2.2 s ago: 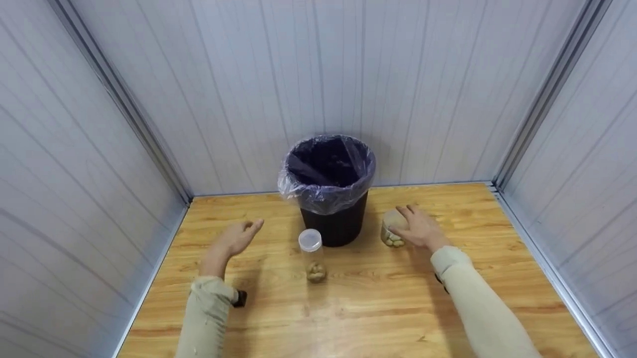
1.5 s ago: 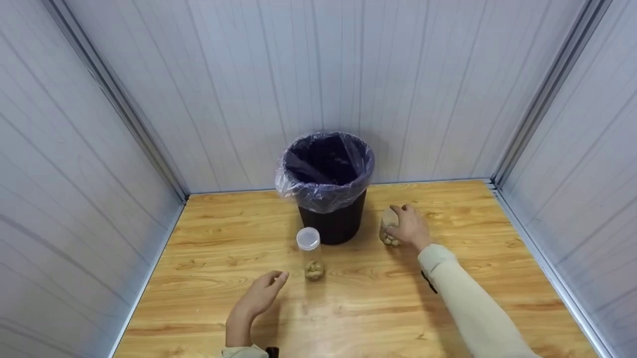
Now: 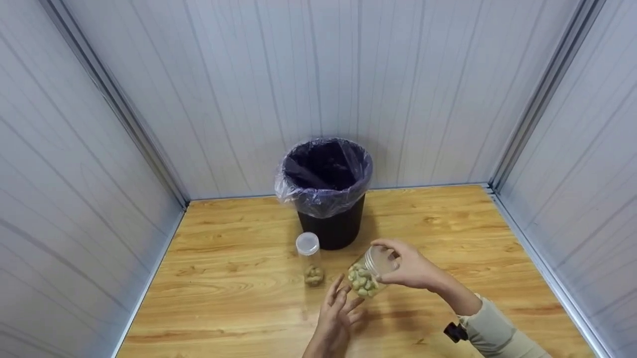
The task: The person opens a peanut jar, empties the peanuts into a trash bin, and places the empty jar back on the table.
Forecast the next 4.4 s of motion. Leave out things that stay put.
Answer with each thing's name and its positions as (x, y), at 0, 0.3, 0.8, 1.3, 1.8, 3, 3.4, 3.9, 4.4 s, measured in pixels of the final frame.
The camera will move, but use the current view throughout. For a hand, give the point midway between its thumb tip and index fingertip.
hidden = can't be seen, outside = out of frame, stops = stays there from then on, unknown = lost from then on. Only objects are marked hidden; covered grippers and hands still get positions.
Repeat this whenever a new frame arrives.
short wide clear jar: (367, 275) (364, 274) (362, 262) (366, 265) (364, 263) (362, 268) (361, 270) (360, 275) (361, 283)
large translucent lid: (381, 262) (379, 261) (376, 251) (382, 253) (380, 255) (377, 261) (375, 261) (378, 266) (409, 241)
left hand: (340, 280) (344, 263) (348, 253) (349, 256) (346, 255) (345, 258) (344, 260) (342, 264) (343, 272)
right hand: (369, 260) (368, 258) (376, 235) (371, 251) (372, 231) (369, 237) (364, 253) (373, 264) (397, 241)

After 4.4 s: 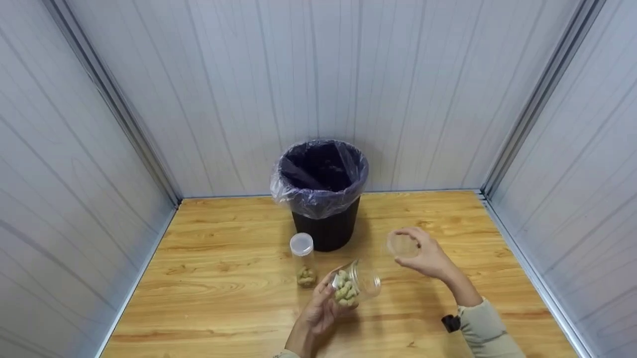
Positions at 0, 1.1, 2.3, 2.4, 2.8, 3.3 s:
short wide clear jar: (354, 285) (355, 300) (356, 303) (357, 303) (356, 301) (331, 251)
large translucent lid: (403, 244) (425, 236) hidden hidden (432, 244) (432, 244)
left hand: (336, 274) (336, 289) (336, 295) (336, 294) (335, 291) (307, 248)
right hand: (391, 243) (415, 232) (369, 174) (359, 172) (343, 185) (343, 186)

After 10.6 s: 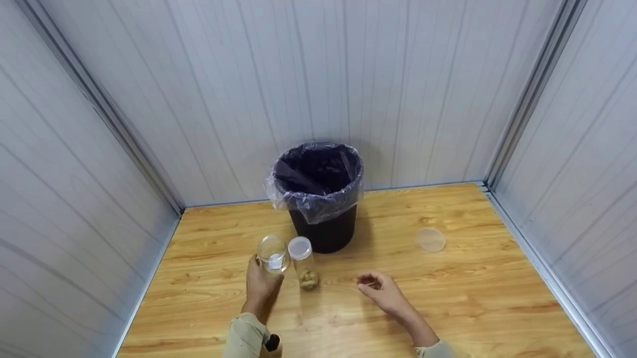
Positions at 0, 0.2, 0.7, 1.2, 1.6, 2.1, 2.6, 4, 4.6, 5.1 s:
tall narrow clear jar: (305, 266) (305, 266) (305, 266) (306, 270) (306, 271) (308, 277) (327, 270) (350, 254) (348, 258) (347, 258)
small translucent lid: (300, 247) (300, 247) (300, 247) (297, 247) (300, 249) (304, 252) (342, 248) (378, 233) (376, 240) (374, 239)
left hand: (266, 263) (264, 271) (287, 300) (303, 314) (306, 319) (298, 307) (294, 288) (321, 264) (316, 267) (315, 268)
right hand: (355, 280) (347, 278) (302, 243) (285, 235) (289, 248) (299, 254) (330, 250) (372, 222) (371, 237) (373, 225)

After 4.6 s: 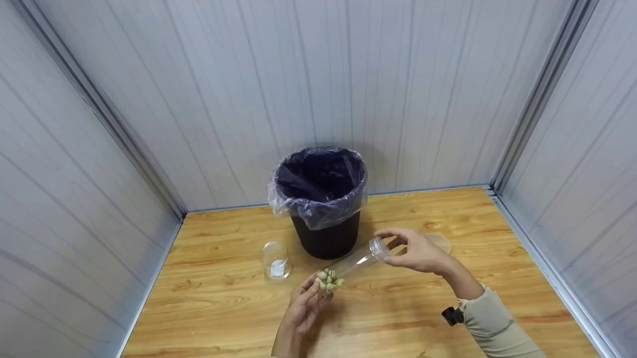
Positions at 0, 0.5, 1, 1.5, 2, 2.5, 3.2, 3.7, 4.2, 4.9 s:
tall narrow clear jar: (351, 266) (350, 266) (350, 270) (352, 271) (347, 274) (346, 275) (346, 275) (344, 280) (338, 282) (329, 273)
small translucent lid: (380, 249) (378, 247) (380, 253) (387, 253) (418, 256) (443, 264) (447, 272) stops
left hand: (319, 275) (318, 276) (319, 280) (317, 281) (314, 284) (313, 288) (315, 288) (313, 293) (308, 298) (296, 291)
right hand: (375, 245) (378, 232) (374, 251) (384, 253) (409, 252) (436, 260) (438, 269) (419, 233) (358, 191) (335, 198)

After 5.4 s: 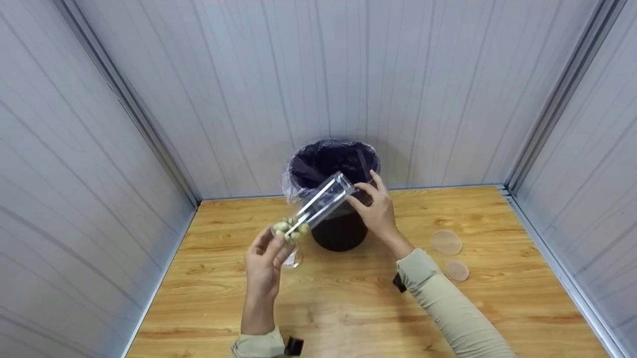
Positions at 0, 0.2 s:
tall narrow clear jar: (315, 207) (312, 188)
left hand: (278, 228) (274, 209)

